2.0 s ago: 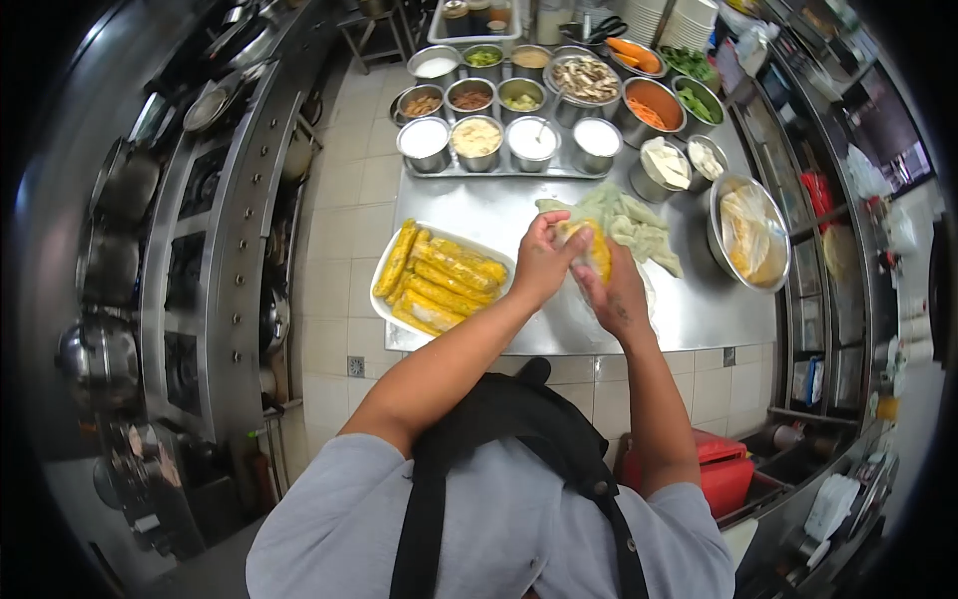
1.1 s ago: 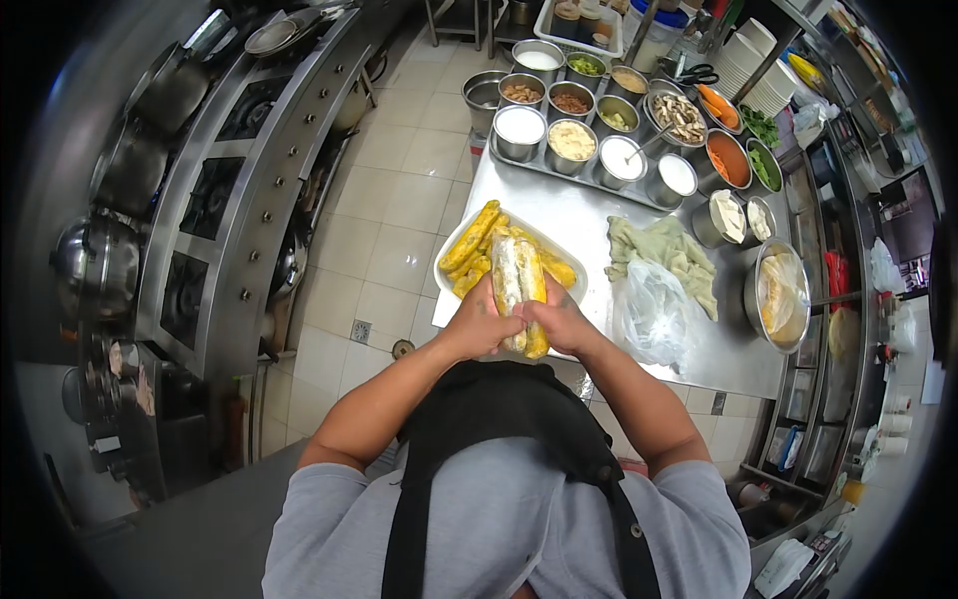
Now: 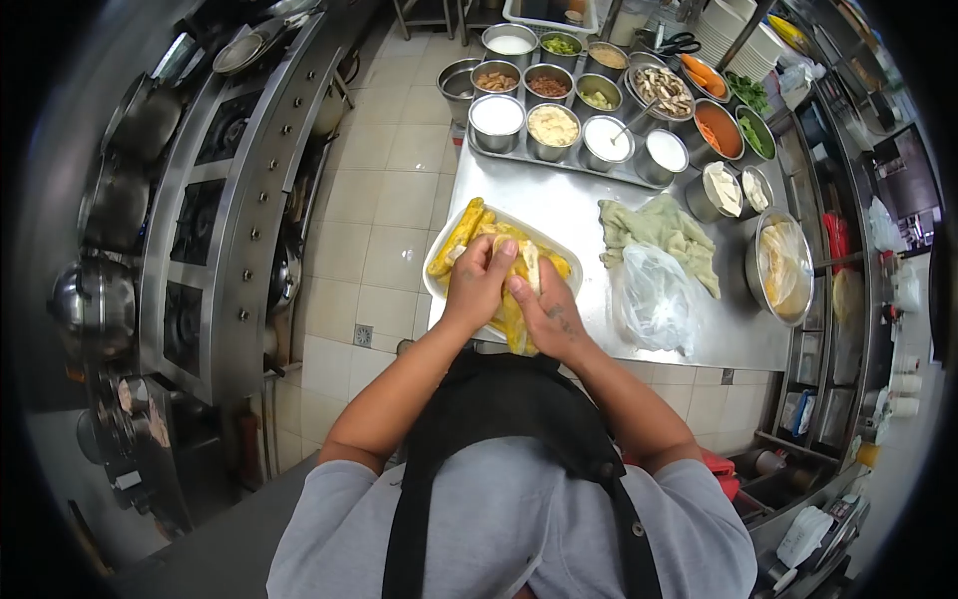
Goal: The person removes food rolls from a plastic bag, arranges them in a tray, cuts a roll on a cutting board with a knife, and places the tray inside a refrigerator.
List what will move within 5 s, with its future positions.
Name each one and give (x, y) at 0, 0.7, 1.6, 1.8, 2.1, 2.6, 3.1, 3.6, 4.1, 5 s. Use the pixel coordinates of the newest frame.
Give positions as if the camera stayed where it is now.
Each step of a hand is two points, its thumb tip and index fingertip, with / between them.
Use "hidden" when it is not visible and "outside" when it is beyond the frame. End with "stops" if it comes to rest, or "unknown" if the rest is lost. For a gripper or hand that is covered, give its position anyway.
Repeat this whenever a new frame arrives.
pale frosted food roll: (524, 270) (474, 264) (492, 271) stops
yellow food roll: (510, 302) (517, 330) (525, 252) (560, 287) (596, 293) (637, 343) (623, 381) (702, 359) (719, 364) (541, 226)
yellow food roll: (525, 307) (532, 322) (546, 258) (578, 295) (612, 304) (651, 350) (632, 370) (707, 365) (723, 373) (554, 221)
left hand: (507, 243)/(516, 247) (493, 272)/(496, 275) (546, 283)/(536, 251) (573, 326)/(563, 274) (597, 342)/(593, 327) (641, 390)/(645, 352) (646, 406)/(646, 391) (683, 387)/(685, 360) (706, 383)/(714, 361) (470, 272)/(476, 245)
right hand: (509, 283)/(518, 269) (504, 292)/(501, 289) (539, 315)/(540, 294) (557, 337)/(558, 320) (591, 350)/(594, 325) (640, 394)/(643, 354) (646, 409)/(638, 371) (690, 364)/(694, 354) (706, 369)/(714, 367) (548, 255)/(570, 229)

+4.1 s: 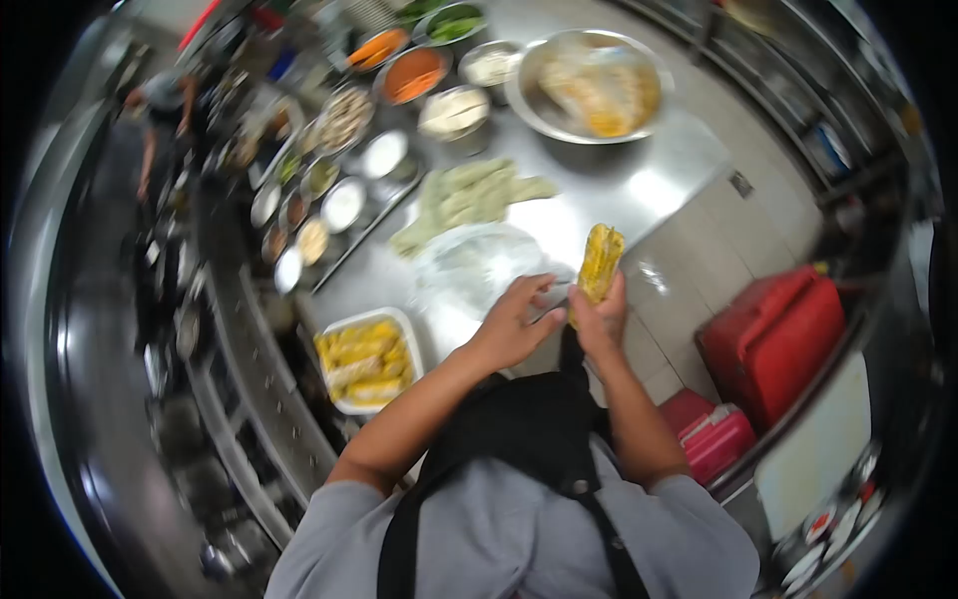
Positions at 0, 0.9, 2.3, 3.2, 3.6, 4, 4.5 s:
yellow food roll: (593, 264) (329, 332) (404, 361) (371, 431) (357, 440) (444, 472) (738, 415)
yellow food roll: (608, 267) (329, 323) (412, 358) (383, 433) (367, 444) (456, 477) (732, 426)
left hand: (558, 316)/(555, 282) (338, 387)/(326, 370) (329, 412)/(309, 391) (374, 413)/(374, 394) (362, 439)/(358, 411) (427, 463)/(443, 420) (727, 417)/(726, 413)
right hand: (571, 288)/(597, 268) (341, 349)/(341, 317) (410, 364)/(419, 360) (365, 431)/(365, 391) (361, 454)/(338, 417) (442, 472)/(450, 441) (740, 465)/(745, 459)

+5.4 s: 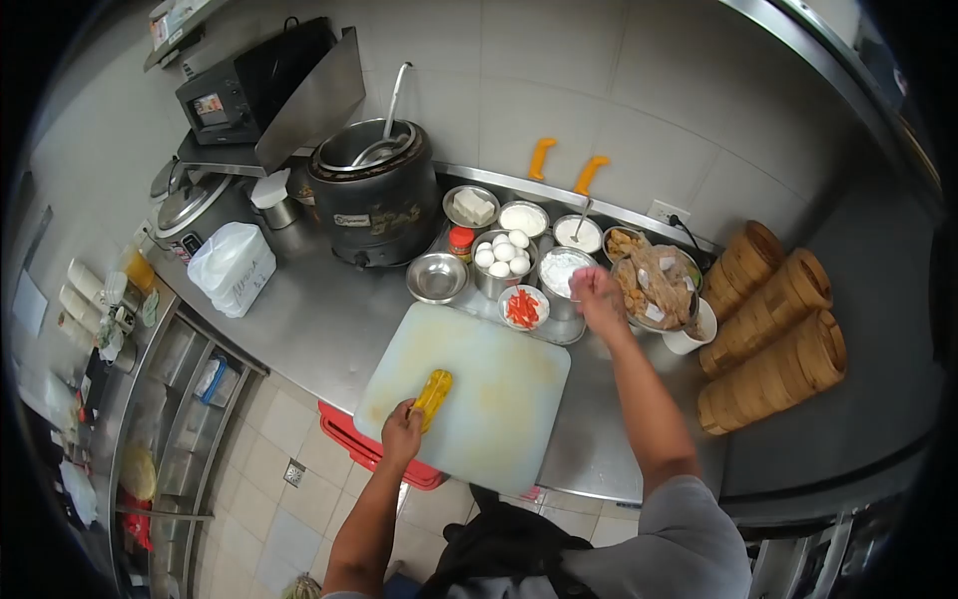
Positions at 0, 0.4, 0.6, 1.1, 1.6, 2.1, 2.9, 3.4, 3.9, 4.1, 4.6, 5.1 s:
yellow food roll: (427, 398) (424, 379) (425, 384) (428, 384) (420, 382) (415, 383) (416, 383) (416, 382) (419, 381) (426, 377) (432, 385) (376, 427)
yellow food roll: (437, 403) (435, 379) (434, 382) (435, 383) (423, 386) (418, 389) (417, 387) (418, 385) (425, 383) (433, 378) (442, 381) (385, 426)
knife with orange handle: (540, 160) (540, 160) (545, 153) (536, 65) (458, 312) (426, 335) (418, 342) (415, 346) (515, 183) (575, 129) (557, 139) hidden
left hand: (417, 411)/(414, 403) (423, 395)/(409, 381) (429, 400)/(411, 380) (428, 401)/(411, 382) (402, 406)/(394, 400) (402, 405)/(392, 400) (415, 410)/(394, 394) (415, 409)/(395, 391) (419, 405)/(400, 390) (424, 397)/(409, 389) (443, 398)/(429, 397) (385, 443)/(385, 423)
right hand: (572, 281)/(575, 280) (539, 155)/(558, 156) (530, 149)/(548, 150) (557, 32)/(556, 32) (465, 261)/(463, 271) (417, 290)/(419, 299) (399, 309)/(405, 318) (397, 323)/(400, 327) (545, 121)/(537, 127) (588, 84)/(593, 92) (560, 102)/(572, 114) (531, 134)/(538, 131)

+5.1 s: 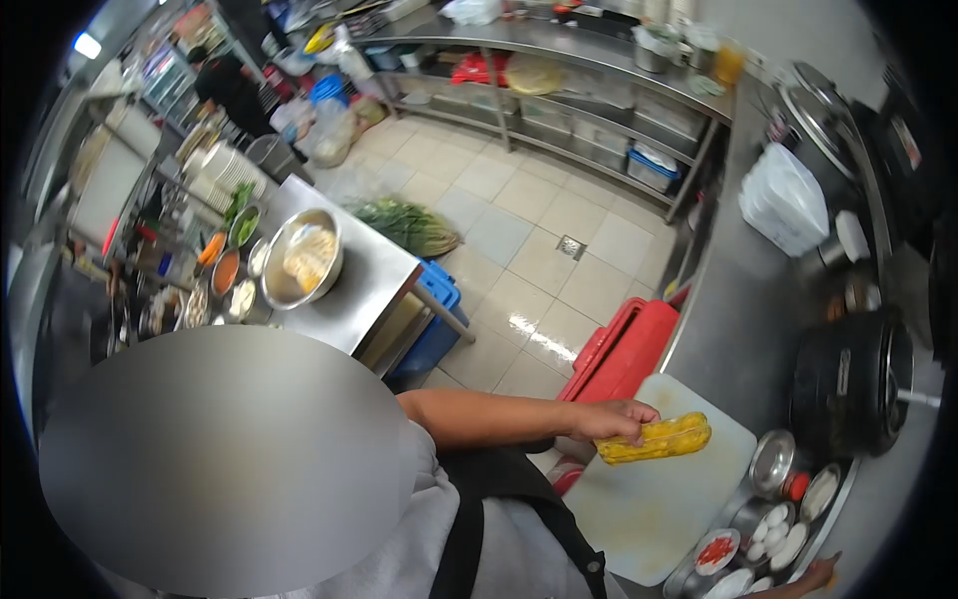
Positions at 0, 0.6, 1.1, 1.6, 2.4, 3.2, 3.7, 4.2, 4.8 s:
thin clear plastic bag: hidden (267, 391) (267, 391) (267, 391) (267, 391) (267, 391) (267, 391) (269, 398) (327, 433)
yellow food roll: (653, 431) (341, 361) (232, 429) (225, 502) (212, 475) stops
yellow food roll: (656, 446) (345, 365) (224, 413) (236, 426) (245, 458) (206, 440) (216, 443) stops
left hand: (638, 446)/(656, 443) (331, 375)/(339, 364) (221, 429)/(223, 424) (213, 494)/(217, 496) (208, 482)/(206, 478) (209, 497)/(198, 486) (224, 488)/(209, 475) (223, 515)/(218, 514) (204, 466)/(209, 465)
right hand: (851, 545)/(851, 550) (337, 354)/(343, 351) (212, 408)/(220, 411) (223, 422)/(233, 429) (237, 464)/(244, 448) (209, 452)/(204, 439) (214, 448)/(209, 435) (273, 419)/(261, 390) (321, 456)/(327, 449)

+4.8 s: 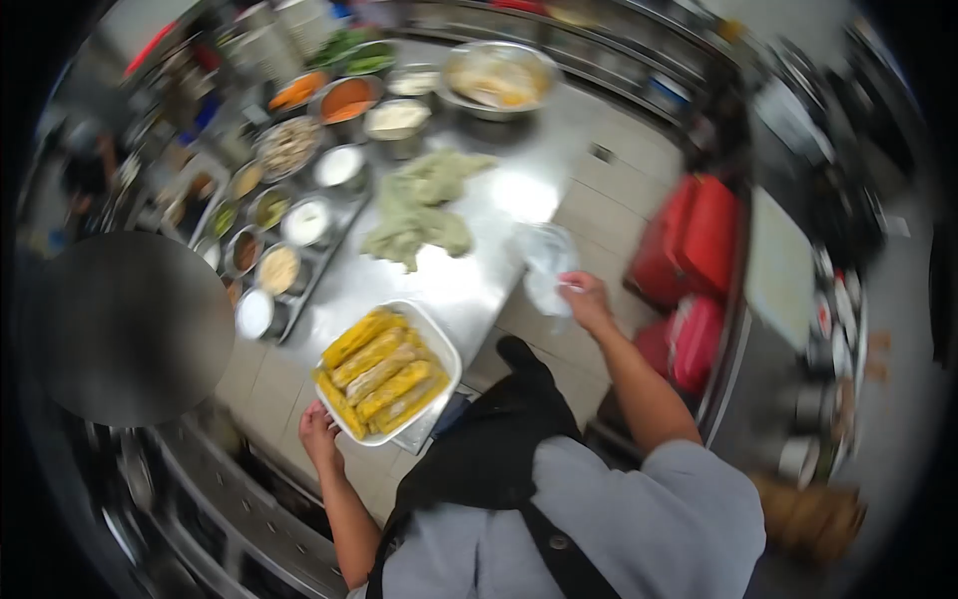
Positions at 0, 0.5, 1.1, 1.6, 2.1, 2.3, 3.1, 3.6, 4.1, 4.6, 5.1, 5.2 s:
thin clear plastic bag: (546, 267) (627, 417) hidden hidden hidden hidden hidden hidden hidden hidden hidden hidden
white tray of yellow rolls: (388, 373) (384, 371) (379, 377) (382, 390) (345, 391) (344, 390) (345, 397) (341, 383) (355, 387) (371, 387) (362, 399) (367, 399)
grey refrigerator door: hidden hidden hidden hidden hidden hidden (688, 242) (685, 207) (511, 66) (402, 242) stops
left hand: (316, 404)/(321, 401) (322, 389)/(326, 382) (347, 418)/(345, 402) (390, 446)/(373, 429) (376, 446)/(353, 438) (374, 448)/(349, 441) (516, 368)/(535, 368) (496, 364)/(509, 360) (382, 316)/(399, 303) (370, 324)/(387, 343) (346, 334)/(376, 352) (353, 334)/(380, 355)
right hand: (560, 288)/(563, 279) (628, 423)/(633, 423) (485, 268)/(493, 252) (389, 283)/(379, 250) (338, 267)/(327, 268) (333, 323)/(326, 347) (291, 380)/(312, 409) (283, 383)/(313, 408) (308, 416)/(345, 426) (360, 436)/(389, 421) (361, 455)/(389, 438) (365, 458)/(391, 440)

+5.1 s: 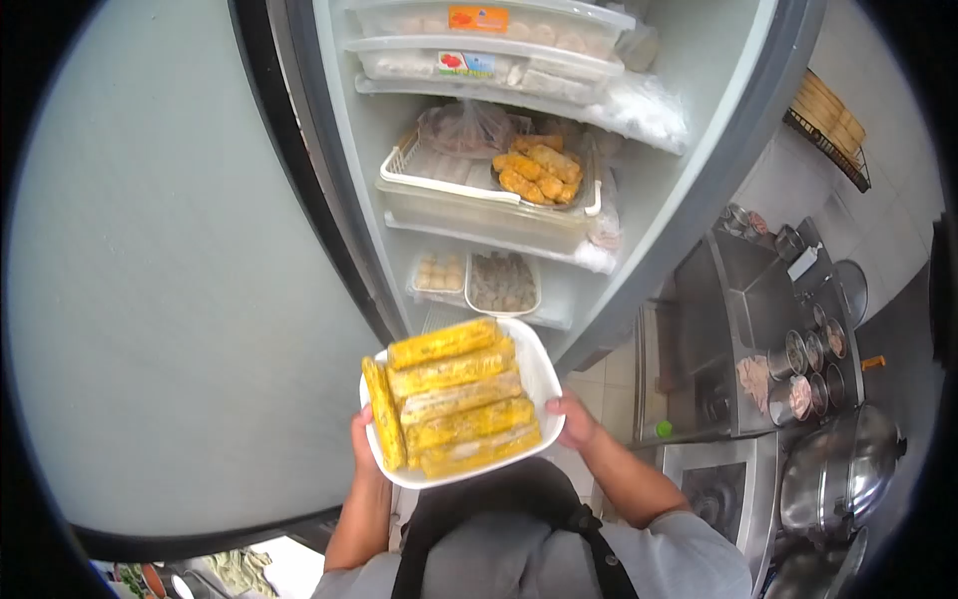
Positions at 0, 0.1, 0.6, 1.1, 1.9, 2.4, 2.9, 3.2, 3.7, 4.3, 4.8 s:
white tray of yellow rolls: (461, 401) (458, 397) (447, 405) (420, 397) (414, 393) (430, 350) stops
small bag of greenish frozen food: (442, 310) (442, 310) (442, 310) (442, 310) (432, 341) (473, 334) (471, 331) hidden hidden hidden hidden
left hand: (366, 407)/(397, 381) (369, 402)/(403, 380) (404, 459)/(411, 433) (405, 459)/(403, 444) (404, 445)/(402, 431) (428, 382)/(420, 372) (456, 399)/(452, 396) (465, 480)/(468, 481) (412, 495)/(411, 489) (425, 332)/(403, 325) (418, 287)/(408, 306)
right hand: (546, 405)/(517, 383) (548, 395)/(519, 381) (506, 392)/(492, 398) (466, 384)/(470, 368) (468, 344)/(463, 324) (510, 354)/(510, 339) (496, 355)/(504, 337) (499, 360)/(505, 339) (527, 502)/(526, 492) (580, 469)/(587, 456) (585, 489)/(596, 482)

